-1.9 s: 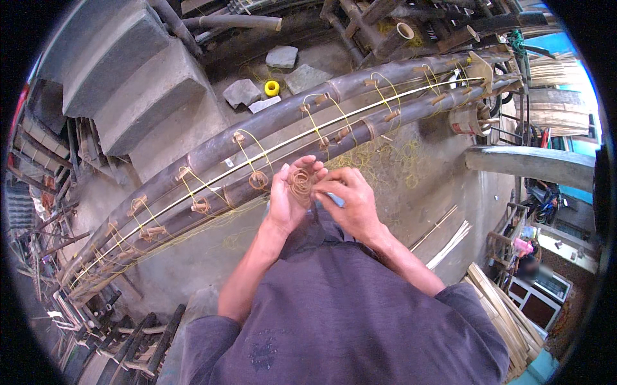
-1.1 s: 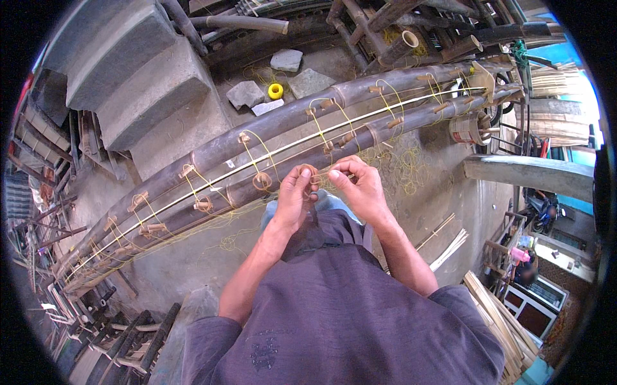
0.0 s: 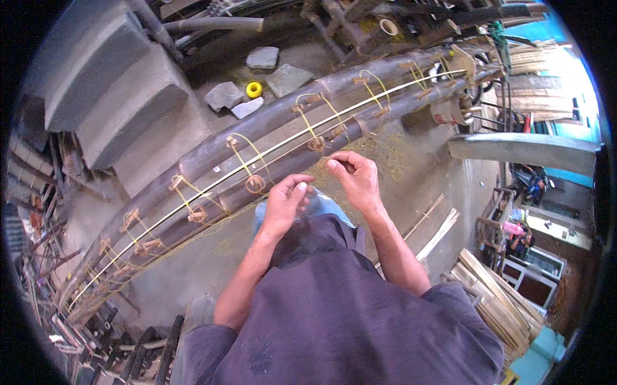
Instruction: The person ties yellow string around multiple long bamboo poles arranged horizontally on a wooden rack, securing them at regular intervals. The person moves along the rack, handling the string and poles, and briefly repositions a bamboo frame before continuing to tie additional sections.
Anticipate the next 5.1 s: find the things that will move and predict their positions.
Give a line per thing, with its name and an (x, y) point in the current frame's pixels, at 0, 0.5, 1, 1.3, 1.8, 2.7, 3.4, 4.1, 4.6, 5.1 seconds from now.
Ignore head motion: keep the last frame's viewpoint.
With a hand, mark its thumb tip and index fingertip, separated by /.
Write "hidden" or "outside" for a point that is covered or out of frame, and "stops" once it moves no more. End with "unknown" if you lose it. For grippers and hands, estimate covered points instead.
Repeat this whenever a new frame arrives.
bunch of brown rubber bands: (305, 191) (332, 190) (392, 159) (404, 147) (406, 143) (411, 127) (423, 109) (426, 108) (405, 110) (412, 112)
brown rubber band loop: (326, 161) (384, 104) (381, 110) stops
left hand: (304, 184)/(310, 181) (332, 171)/(339, 166) (371, 139)/(389, 135) (384, 134)/(397, 133) (403, 139)/(402, 138) (409, 123)/(406, 127) (423, 106)/(418, 108) (416, 107)/(413, 110) (402, 106)/(399, 108) (410, 108)/(406, 110)
right hand: (329, 162)/(329, 160) (384, 99)/(384, 96) (401, 158)/(400, 149) (416, 142)/(415, 137) (416, 135)/(415, 133) (428, 105)/(426, 104) (432, 104)/(426, 99) (443, 105)/(442, 100) (423, 89)/(424, 80) (430, 99)/(426, 93)

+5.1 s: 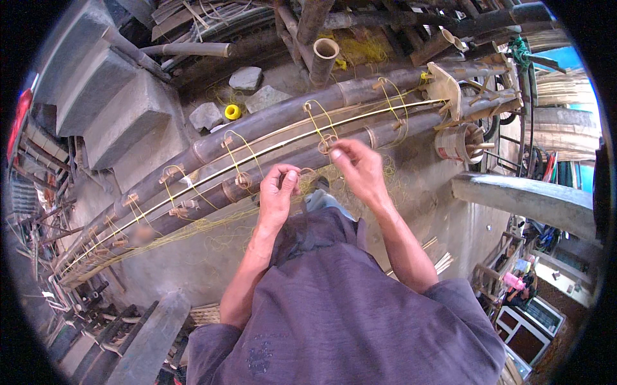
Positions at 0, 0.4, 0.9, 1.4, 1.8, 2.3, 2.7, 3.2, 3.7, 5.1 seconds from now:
bunch of brown rubber bands: (303, 176) (324, 180) (362, 173) (351, 188) (347, 216) (342, 247) (360, 237) (422, 151) hidden hidden
brown rubber band loop: hidden hidden (379, 150) (396, 122) (390, 128) stops
brown rubber band loop: hidden hidden hidden hidden hidden hidden hidden (432, 140) (432, 107) (439, 111)
left hand: (294, 173)/(297, 173) (326, 170)/(327, 170) (365, 164)/(361, 164) (352, 180)/(350, 179) (325, 202)/(332, 199) (334, 242)/(341, 237) (348, 236)/(358, 229) (423, 151)/(419, 153) (424, 104)/(416, 107) (433, 128)/(428, 129)
right hand: (334, 157)/(335, 148) (356, 160)/(356, 155) (390, 155)/(388, 155) (400, 123)/(403, 109) (403, 132)/(404, 121) (350, 248)/(350, 241) (367, 236)/(366, 230) (435, 136)/(435, 135) (438, 105)/(441, 100) (408, 66)/(406, 62)

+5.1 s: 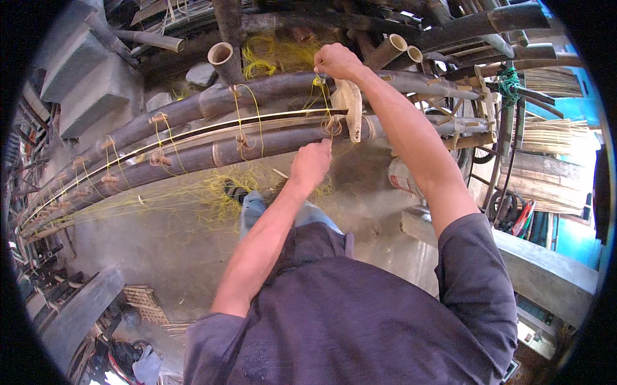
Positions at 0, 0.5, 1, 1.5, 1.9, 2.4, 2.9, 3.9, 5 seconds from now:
bunch of brown rubber bands: hidden (293, 179) (287, 162) (364, 123) (379, 81) hidden hidden hidden (393, 88)
left hand: (330, 148)/(325, 149) (289, 164)/(304, 161) (263, 138)/(300, 139) (359, 134)/(351, 131) (368, 79)/(366, 80) (287, 228)/(279, 220) (235, 289)/(237, 287) (263, 276)/(261, 278) (381, 147)/(374, 143)
right hand: (316, 71)/(316, 67) (312, 169)/(310, 167) (298, 170)/(300, 155) (374, 126)/(383, 119) (386, 81)/(392, 80) (353, 198)/(352, 197) (261, 170)/(263, 170) (290, 184)/(291, 180) (393, 142)/(398, 134)

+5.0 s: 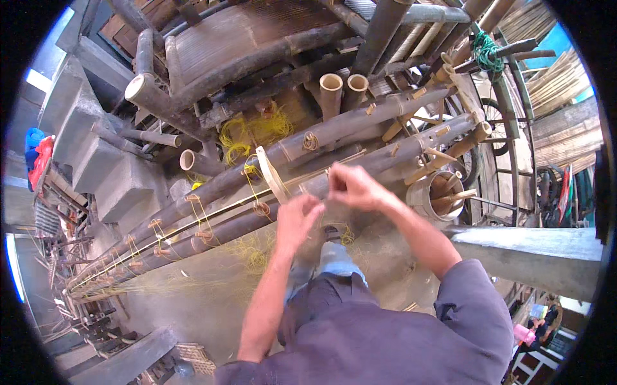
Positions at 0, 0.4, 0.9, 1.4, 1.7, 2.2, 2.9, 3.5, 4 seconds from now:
yellow string: (253, 188) (253, 188) (253, 188) (247, 198) (260, 216) (254, 213) (263, 208) (260, 208) (246, 210)
left hand: (318, 207)/(313, 203) (296, 134)/(292, 134) (286, 254)/(285, 250) (253, 260)/(262, 256) (269, 252)/(281, 251) (266, 252)/(275, 245) (268, 246)/(280, 241) (268, 244)/(276, 237) (254, 254)/(265, 245)
right hand: (329, 197)/(333, 186) (313, 130)/(317, 125) (266, 153)/(266, 148) (262, 240)/(268, 236) (280, 271)/(280, 271) (274, 263)/(274, 266) (283, 239)/(283, 240) (276, 240)/(280, 242) (268, 253)/(267, 249)

